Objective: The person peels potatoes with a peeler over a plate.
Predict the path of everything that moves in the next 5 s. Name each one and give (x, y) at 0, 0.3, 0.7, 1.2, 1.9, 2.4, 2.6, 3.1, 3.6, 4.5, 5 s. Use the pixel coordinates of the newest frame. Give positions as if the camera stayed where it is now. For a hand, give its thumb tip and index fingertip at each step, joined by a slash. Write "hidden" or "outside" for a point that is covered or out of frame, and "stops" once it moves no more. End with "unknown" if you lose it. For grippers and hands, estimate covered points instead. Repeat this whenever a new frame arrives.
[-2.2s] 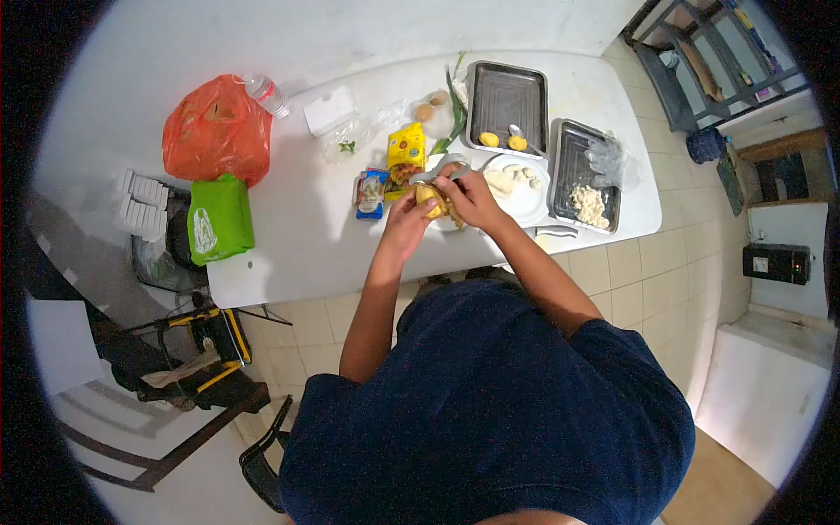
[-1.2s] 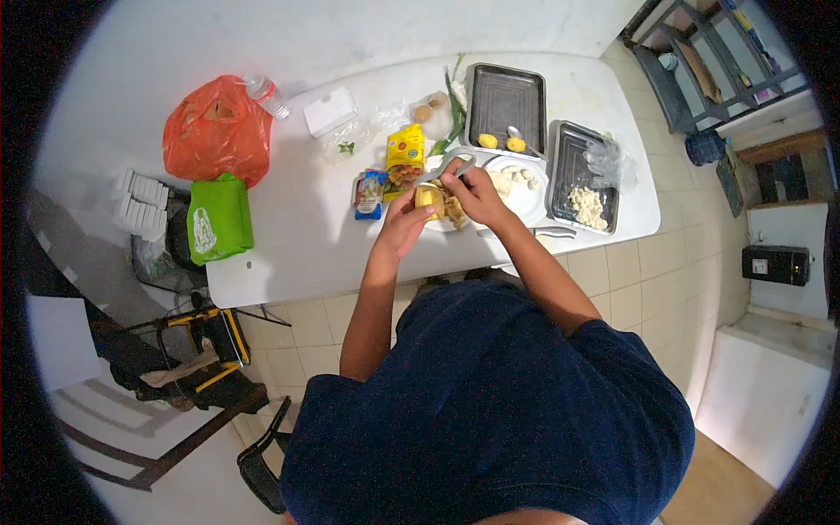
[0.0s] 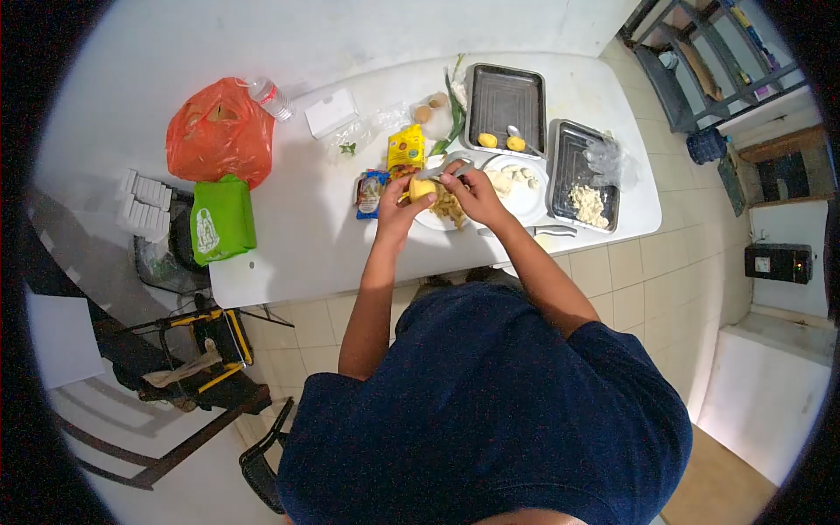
grey vegetable peeler: (445, 168) (451, 169) (450, 169) (453, 168) (456, 152) (448, 159) (443, 163) (436, 170) (444, 153) (441, 175) (442, 177)
left hand: (432, 197)/(418, 177) (434, 200)/(427, 182) (434, 201)/(430, 184) (431, 202)/(432, 186) (435, 207)/(431, 179) (434, 199)/(412, 173) (434, 200)/(409, 175) (435, 200)/(410, 177) (441, 204)/(416, 179) (399, 185)/(416, 179) (405, 184)/(419, 179)

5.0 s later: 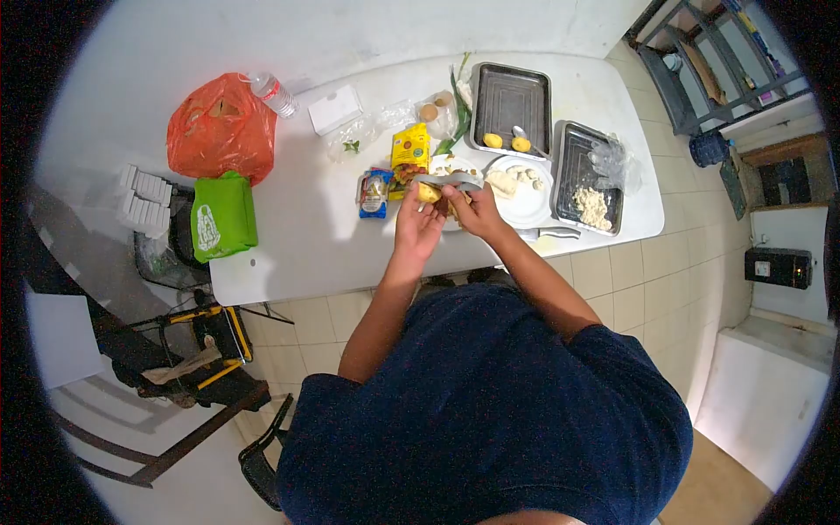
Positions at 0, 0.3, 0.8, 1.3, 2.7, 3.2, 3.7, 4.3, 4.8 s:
grey vegetable peeler: (450, 180) (451, 178) (450, 174) (450, 172) (448, 165) (443, 161) (448, 160) (457, 155) (444, 157)
left hand: (412, 186)/(426, 180) (413, 188)/(429, 183) (407, 186)/(422, 182) (410, 188)/(427, 181) (412, 191)/(424, 182) (416, 191)/(425, 177) (421, 194)/(427, 176) stops
right hand: (446, 190)/(445, 189) (446, 190)/(446, 188) (446, 185)/(446, 186) (446, 180)/(447, 186) (444, 175)/(448, 181) (440, 171)/(444, 177) (446, 167)/(450, 177) (449, 168)/(451, 175) (442, 167)/(445, 176)

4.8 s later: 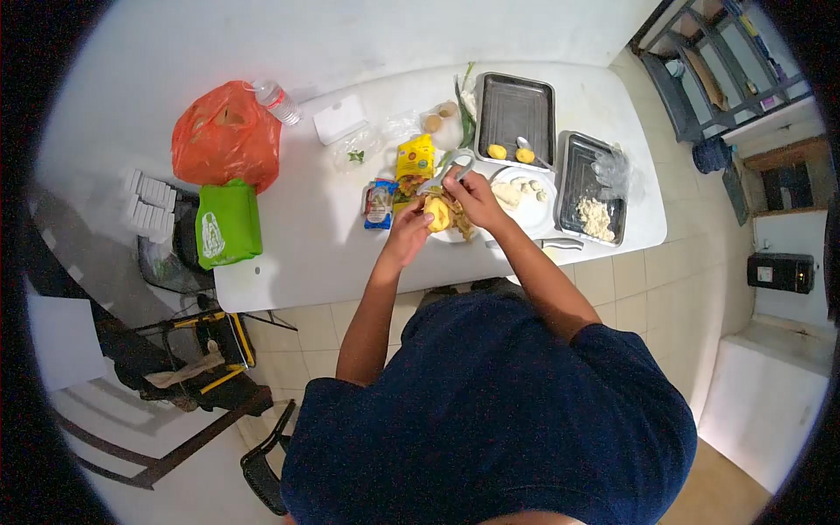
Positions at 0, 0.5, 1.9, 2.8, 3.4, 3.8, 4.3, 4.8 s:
grey vegetable peeler: (449, 171) (447, 171) (456, 182) (462, 176) (452, 178) (466, 169) (456, 172) (482, 159)
left hand: (428, 214)/(438, 197) (433, 222)/(443, 207) (436, 213)/(438, 199) (448, 219)/(432, 185) (448, 216)/(436, 192) (450, 215)/(439, 191) (457, 220)/(444, 191) (457, 221)/(447, 193)
right hand: (446, 181)/(449, 190) (442, 183)/(446, 191) (455, 189)/(454, 192) (460, 182)/(460, 191) (451, 185)/(451, 190) (461, 177)/(463, 186) (457, 178)/(459, 186) (477, 165)/(475, 176)

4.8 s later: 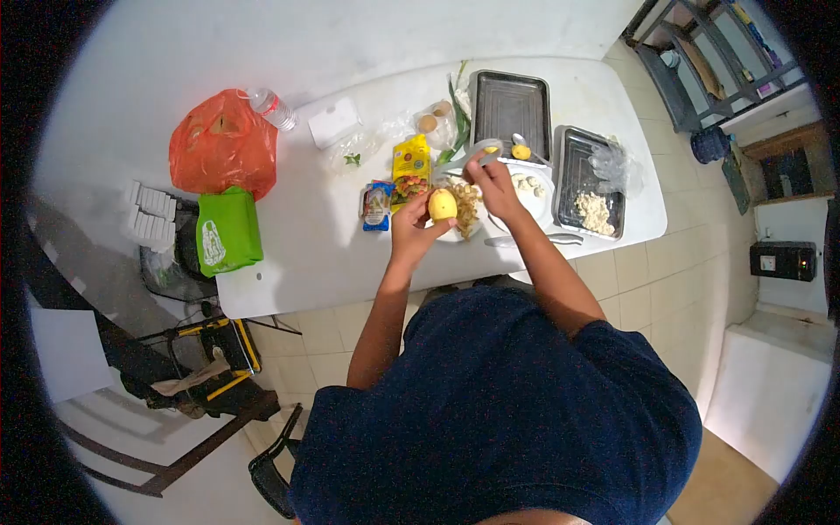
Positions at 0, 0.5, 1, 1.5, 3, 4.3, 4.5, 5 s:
partly peeled potato: (442, 206) (413, 196) (417, 197) (419, 199) (426, 202) (414, 206) (414, 203) (414, 198)
grey vegetable peeler: (475, 157) (451, 179) (451, 186) (449, 187) (450, 181) (461, 166) (451, 177) (442, 189)
left hand: (452, 221)/(442, 193) (406, 200)/(408, 187) (412, 199)/(410, 190) (416, 199)/(411, 193) (423, 203)/(417, 195) (397, 213)/(413, 199) (400, 210)/(412, 196) (400, 199)/(412, 192)
right hand: (470, 164)/(469, 174) (446, 186)/(446, 192) (447, 197)/(449, 199) (444, 197)/(444, 193) (442, 193)/(442, 193) (447, 179)/(448, 184) (444, 187)/(444, 193) (438, 197)/(436, 200)

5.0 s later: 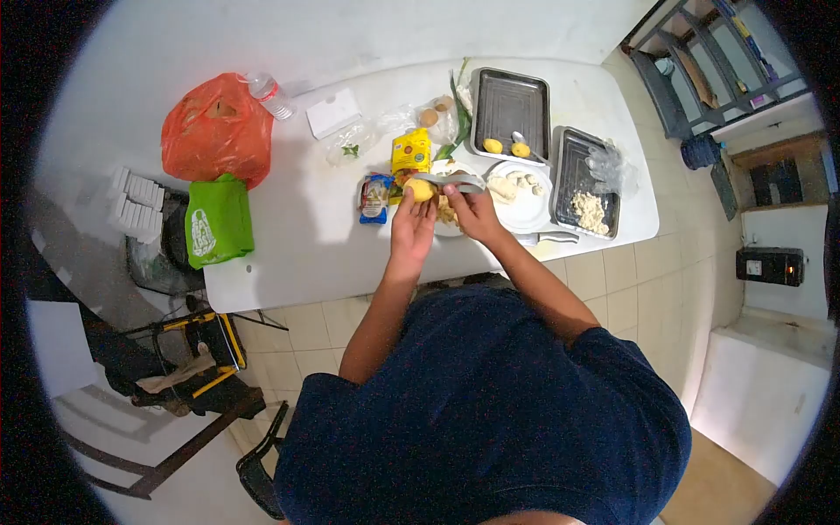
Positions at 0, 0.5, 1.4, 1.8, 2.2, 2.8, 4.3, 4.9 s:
partly peeled potato: (420, 189) (424, 189) (424, 188) (426, 190) (428, 194) (432, 190) (420, 199) (422, 206)
grey vegetable peeler: (451, 181) (455, 187) (453, 184) (460, 182) (457, 181) (460, 181) (484, 156) (478, 165)
right hand: (447, 188)/(444, 192) (449, 194)/(447, 192) (449, 191)/(450, 189) (455, 189)/(454, 188) (455, 188)/(453, 190) (456, 189)/(454, 189) (451, 173)/(465, 168) (461, 174)/(466, 174)

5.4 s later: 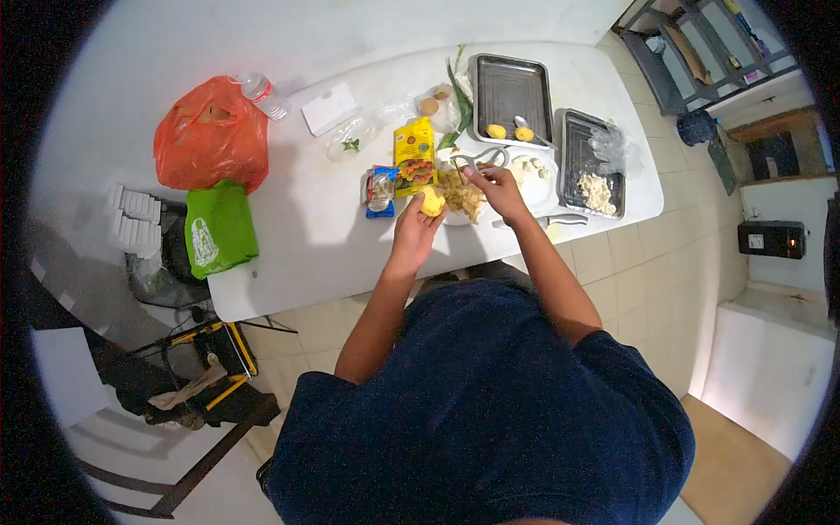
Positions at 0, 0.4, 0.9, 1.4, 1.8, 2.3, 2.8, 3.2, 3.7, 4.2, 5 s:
partly peeled potato: (432, 201) (441, 193) (453, 184) (454, 186) (457, 185) (454, 188) (458, 187) (461, 190) (467, 195) (454, 195) (453, 191)
left hand: (419, 195)/(431, 191) (427, 188)/(437, 184) (446, 185)/(447, 176) (449, 187)/(445, 181) (451, 184)/(447, 180) (449, 185)/(446, 181) (451, 185)/(449, 177) (455, 189)/(452, 178) (463, 196)/(460, 185) (445, 195)/(449, 181) (452, 189)/(448, 183)
right hand: (467, 170)/(467, 180) (476, 164)/(472, 174) (479, 164)/(478, 168) (486, 176)/(484, 177) (484, 175)/(482, 177) (476, 173)/(475, 175) (481, 171)/(481, 175) (481, 171)/(481, 176) (473, 171)/(474, 175) (476, 167)/(475, 169) (475, 174)/(475, 172)

